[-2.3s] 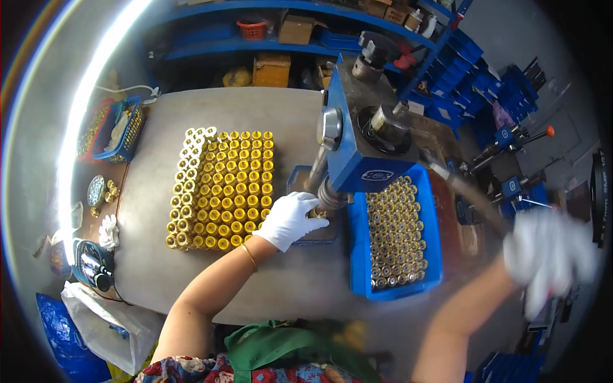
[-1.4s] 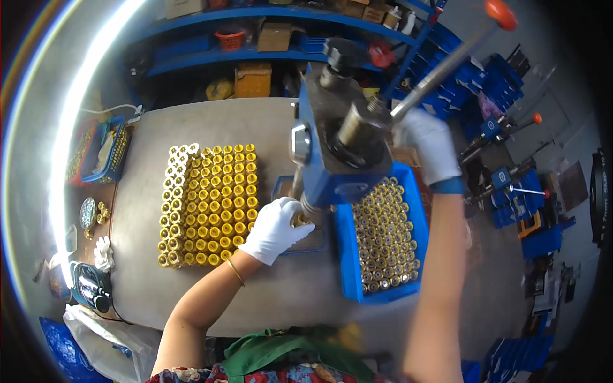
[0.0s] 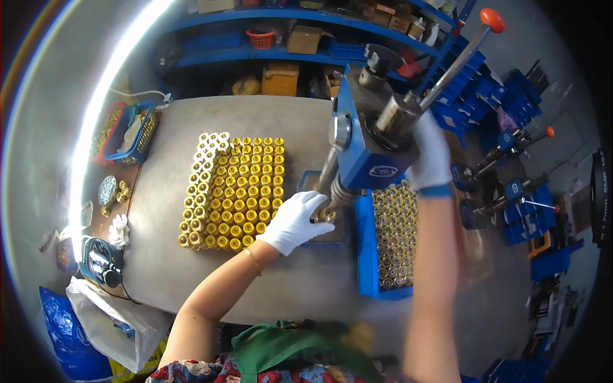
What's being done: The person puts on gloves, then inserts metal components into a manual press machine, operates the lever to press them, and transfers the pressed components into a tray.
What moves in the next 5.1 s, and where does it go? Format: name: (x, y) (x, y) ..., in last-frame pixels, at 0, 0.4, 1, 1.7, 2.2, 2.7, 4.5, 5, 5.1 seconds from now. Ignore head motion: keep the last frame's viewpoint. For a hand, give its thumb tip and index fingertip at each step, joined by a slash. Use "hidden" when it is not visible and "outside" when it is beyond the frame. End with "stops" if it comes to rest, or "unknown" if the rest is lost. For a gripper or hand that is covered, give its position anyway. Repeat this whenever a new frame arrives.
press lever with orange knob: (456, 65) (426, 229) (454, 72) (467, 70) (467, 70) (485, 213) (462, 68) (462, 68) (493, 141)
brass fitting: (324, 214) (322, 214) (320, 211) (220, 155) hidden hidden hidden hidden hidden
brass fitting: hidden hidden hidden hidden (329, 218) (335, 215) (207, 166) hidden hidden
left hand: (333, 227)/(329, 201) (334, 225)/(326, 213) (330, 219)/(322, 205) (228, 164)/(223, 151) (277, 192)/(273, 170) (340, 223)/(331, 209) (219, 177)/(214, 163) (280, 194)/(272, 169) (332, 225)/(328, 201)
right hand: (430, 119)/(409, 109) (435, 272)/(462, 220) (488, 109)/(448, 91) (414, 184)/(414, 184) (333, 224)/(337, 216) (520, 200)/(546, 180) (356, 215)/(358, 196) (446, 90)/(416, 83) (568, 147)/(550, 147)

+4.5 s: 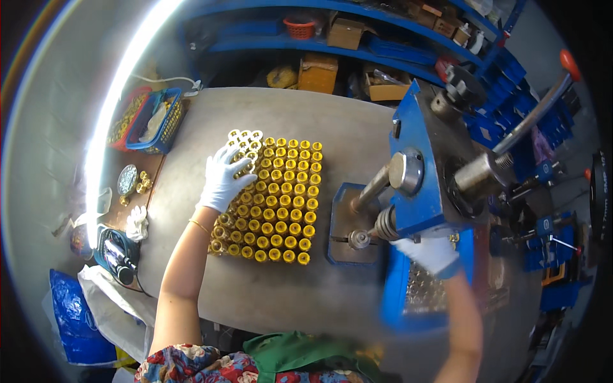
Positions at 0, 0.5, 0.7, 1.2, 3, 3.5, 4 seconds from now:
press lever with orange knob: (536, 115) (536, 115) (556, 210) (447, 258) (522, 107) (455, 256) (543, 107)
left hand: (253, 178)/(248, 162) (319, 208)/(313, 179) (368, 246)/(367, 219) (367, 245)/(362, 228) (366, 244)/(361, 221) (372, 244)/(368, 224) (356, 235)/(351, 221)
right hand: (395, 239)/(399, 217) (514, 128)/(482, 111) unknown

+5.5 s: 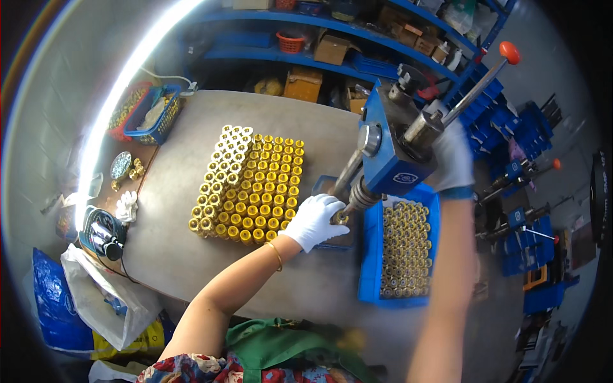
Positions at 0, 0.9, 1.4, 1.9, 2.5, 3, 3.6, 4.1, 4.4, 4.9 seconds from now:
press lever with orange knob: (477, 89) (504, 151) (483, 89) (483, 89) (489, 226) (435, 231) (481, 89) (481, 89) (481, 89) (467, 228)
brass fitting: (340, 217) (335, 216) (231, 177) hidden hidden hidden hidden hidden hidden hidden
brass fitting: hidden hidden hidden (340, 220) (347, 220) (335, 217) (234, 178) hidden hidden hidden
brass fitting: hidden hidden hidden hidden hidden hidden hidden (353, 221) (338, 220) (341, 216)
left hand: (347, 230)/(346, 207) (346, 226)/(341, 210) (246, 183)/(236, 174) (232, 199)/(227, 183) (347, 230)/(341, 209) (345, 227)/(339, 211) (248, 185)/(240, 173) (228, 214)/(226, 197) (235, 218)/(229, 190) (347, 227)/(342, 210)
right hand: (456, 128)/(437, 114) (538, 144)/(515, 131) (394, 204)/(402, 205) (344, 229)/(345, 217) (543, 227)/(524, 235) (486, 270)/(473, 219) (401, 207)/(410, 207) (350, 230)/(351, 217) (338, 234)/(341, 216) (518, 263)/(485, 237)

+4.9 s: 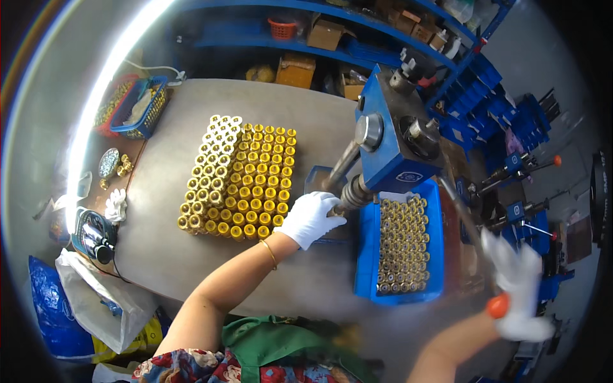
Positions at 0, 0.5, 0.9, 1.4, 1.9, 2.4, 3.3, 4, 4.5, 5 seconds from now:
press lever with orange knob: (469, 230) (436, 231) (488, 87) (488, 87) (488, 87) (470, 232) (488, 87) (488, 87) (488, 87) (447, 239)
brass fitting: (337, 210) (329, 212) (329, 207) (204, 206) hidden hidden hidden hidden hidden hidden
brass fitting: hidden hidden hidden hidden (336, 213) (338, 212) (321, 202) (205, 226) stops
left hand: (343, 221)/(337, 203) (340, 220)/(333, 204) (338, 217)/(332, 199) (217, 215)/(209, 197) (227, 216)/(219, 190) (342, 223)/(337, 206) (325, 211)/(323, 197) (212, 237)/(209, 218) (233, 224)/(224, 194) (341, 225)/(335, 209)
right hand: (520, 269)/(487, 238) (439, 264)/(446, 212) (418, 158)/(416, 173) (412, 196)/(417, 193) (342, 219)/(344, 209) (500, 260)/(487, 238) (431, 173)/(438, 174) (400, 190)/(400, 182) (350, 220)/(348, 200) (450, 274)/(482, 226)

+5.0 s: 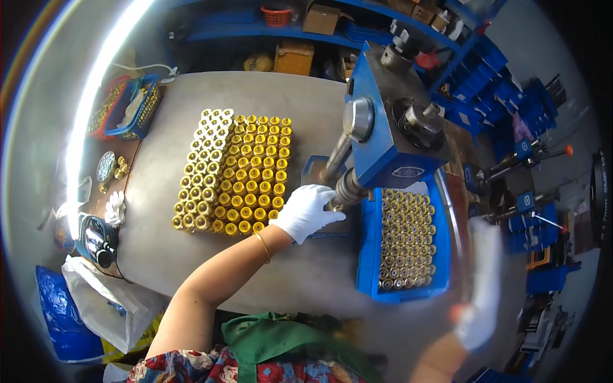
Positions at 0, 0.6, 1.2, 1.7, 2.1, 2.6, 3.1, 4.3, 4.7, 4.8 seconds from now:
press lever with orange knob: (453, 235) (501, 91) (504, 86) (504, 86) (481, 60) (436, 221) (496, 74) (485, 53) (485, 53) (495, 70)
brass fitting: (334, 205) (329, 200) (235, 113) stops
brass fitting: hidden hidden hidden (335, 212) (331, 202) (331, 200) (331, 198) hidden hidden hidden
brass fitting: hidden hidden hidden hidden hidden hidden hidden (343, 213) (329, 203) (331, 203)
left hand: (340, 217)/(334, 200) (335, 211)/(333, 190) (241, 117)/(234, 108) (242, 124)/(236, 110) (338, 217)/(336, 194) (345, 217)/(342, 199) (340, 209)/(331, 194) (241, 129)/(241, 115) (328, 208)/(327, 180) (335, 218)/(332, 193)
right hand: (455, 277)/(493, 222) (564, 117)/(517, 57) (360, 180)/(359, 163) (342, 224)/(342, 210) (492, 78)/(454, 60) (418, 249)/(431, 218) (518, 109)/(487, 75) (340, 217)/(346, 214) (451, 111)/(426, 94) (545, 93)/(512, 66)

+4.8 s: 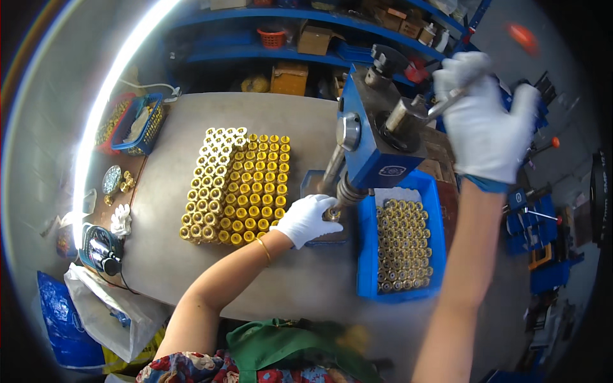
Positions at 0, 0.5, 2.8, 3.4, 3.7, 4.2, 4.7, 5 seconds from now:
press lever with orange knob: (469, 82) (423, 225) (447, 235) (462, 76) (473, 76) (473, 76) (474, 71) (472, 230)
brass fitting: hidden hidden (336, 218) (328, 212) (254, 169) hidden hidden hidden
brass fitting: hidden hidden hidden hidden hidden (380, 204) (338, 216) (333, 216)
left hand: (336, 228)/(332, 206) (341, 226)/(336, 212) (343, 226)/(337, 213) (337, 222)/(333, 205) (266, 176)/(259, 165) (240, 172)/(237, 154) (334, 226)/(330, 201) (343, 226)/(338, 210)
right hand: (519, 95)/(486, 75) (406, 252)/(424, 216) (445, 275)/(464, 226) (496, 94)/(462, 74) (401, 207)/(409, 198) (374, 207)/(379, 200) (443, 102)/(416, 88) (510, 249)/(501, 219)

